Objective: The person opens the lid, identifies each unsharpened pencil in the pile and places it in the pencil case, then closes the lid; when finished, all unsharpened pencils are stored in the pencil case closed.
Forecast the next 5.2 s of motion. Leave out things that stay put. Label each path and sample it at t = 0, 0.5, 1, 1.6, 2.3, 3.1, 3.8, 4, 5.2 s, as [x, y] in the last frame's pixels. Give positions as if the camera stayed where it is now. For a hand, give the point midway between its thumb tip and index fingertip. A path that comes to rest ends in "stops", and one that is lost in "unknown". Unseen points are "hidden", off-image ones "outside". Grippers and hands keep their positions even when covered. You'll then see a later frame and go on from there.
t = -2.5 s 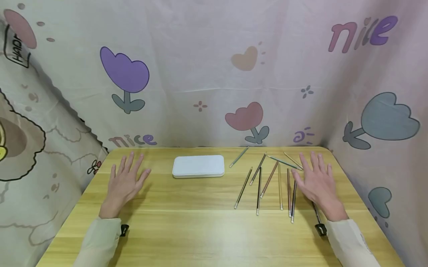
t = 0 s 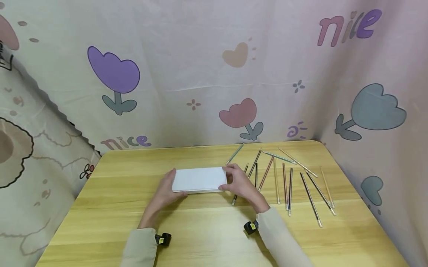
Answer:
left hand: [175, 182] [184, 182] [184, 181] [184, 181] [178, 183] [180, 185] stops
right hand: [216, 178] [219, 179] [219, 178] [218, 179] [218, 169] [224, 151] [225, 156] [224, 155] [275, 170]

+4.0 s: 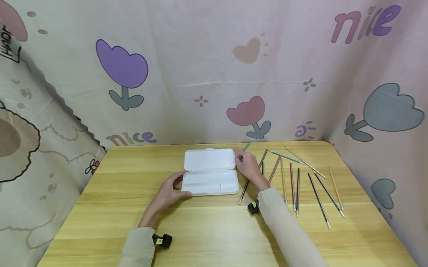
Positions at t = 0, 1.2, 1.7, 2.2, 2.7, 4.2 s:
dark blue striped pencil: [319, 200] [319, 200] [319, 200] [318, 201] [316, 195] [243, 167]
right hand: [231, 154] [284, 170] [312, 189] [316, 201] [314, 198] [247, 173]

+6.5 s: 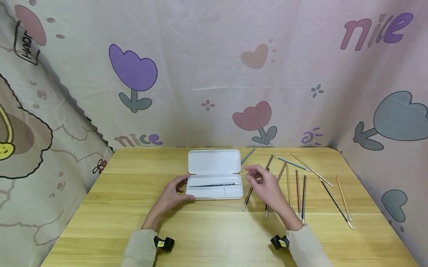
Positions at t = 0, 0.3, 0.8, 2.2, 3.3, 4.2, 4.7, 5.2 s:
dark blue striped pencil: [304, 200] [304, 200] [304, 200] [312, 199] [276, 184] [231, 175] [217, 176] [214, 181]
right hand: [243, 175] [265, 178] [298, 179] [308, 189] [273, 186] [234, 179] [220, 179] [216, 182]

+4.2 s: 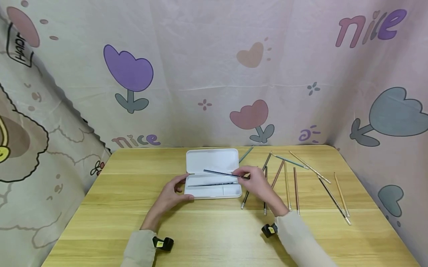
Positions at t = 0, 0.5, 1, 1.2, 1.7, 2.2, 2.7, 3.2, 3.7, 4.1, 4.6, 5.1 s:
dark blue striped pencil: [229, 174] [215, 176] [212, 180] stops
red striped pencil: [296, 191] [296, 191] [296, 191] [296, 191] [296, 191] [296, 191] [296, 191] [296, 191] [299, 193] [301, 192] [301, 182] [285, 177]
right hand: [232, 178] [218, 179] [215, 181] [215, 180] [227, 176] [254, 174] [283, 172] [293, 183] [296, 186] [296, 187] [293, 177] [282, 178]

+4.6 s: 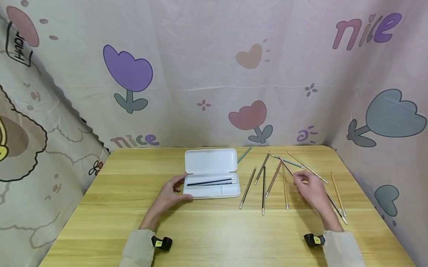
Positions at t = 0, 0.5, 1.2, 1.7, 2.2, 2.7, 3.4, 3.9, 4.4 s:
red striped pencil: [298, 181] [282, 176] [258, 178] [235, 174] [221, 177] [211, 179] stops
right hand: [291, 177] [280, 178] [261, 182] [241, 178] [227, 176] [220, 178] [219, 177] [223, 176] [238, 178]

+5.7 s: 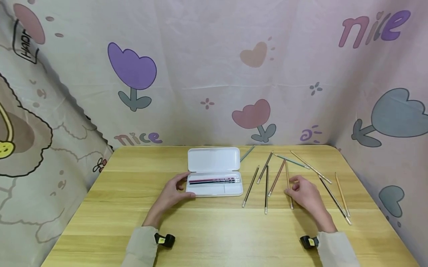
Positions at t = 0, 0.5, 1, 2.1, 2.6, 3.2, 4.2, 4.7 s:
yellow pencil: [289, 185] [291, 186] [285, 179] [247, 172] [230, 176] [216, 177] stops
right hand: [286, 187] [290, 189] [284, 184] [254, 178] [238, 176] [230, 176] [240, 175] [260, 175]

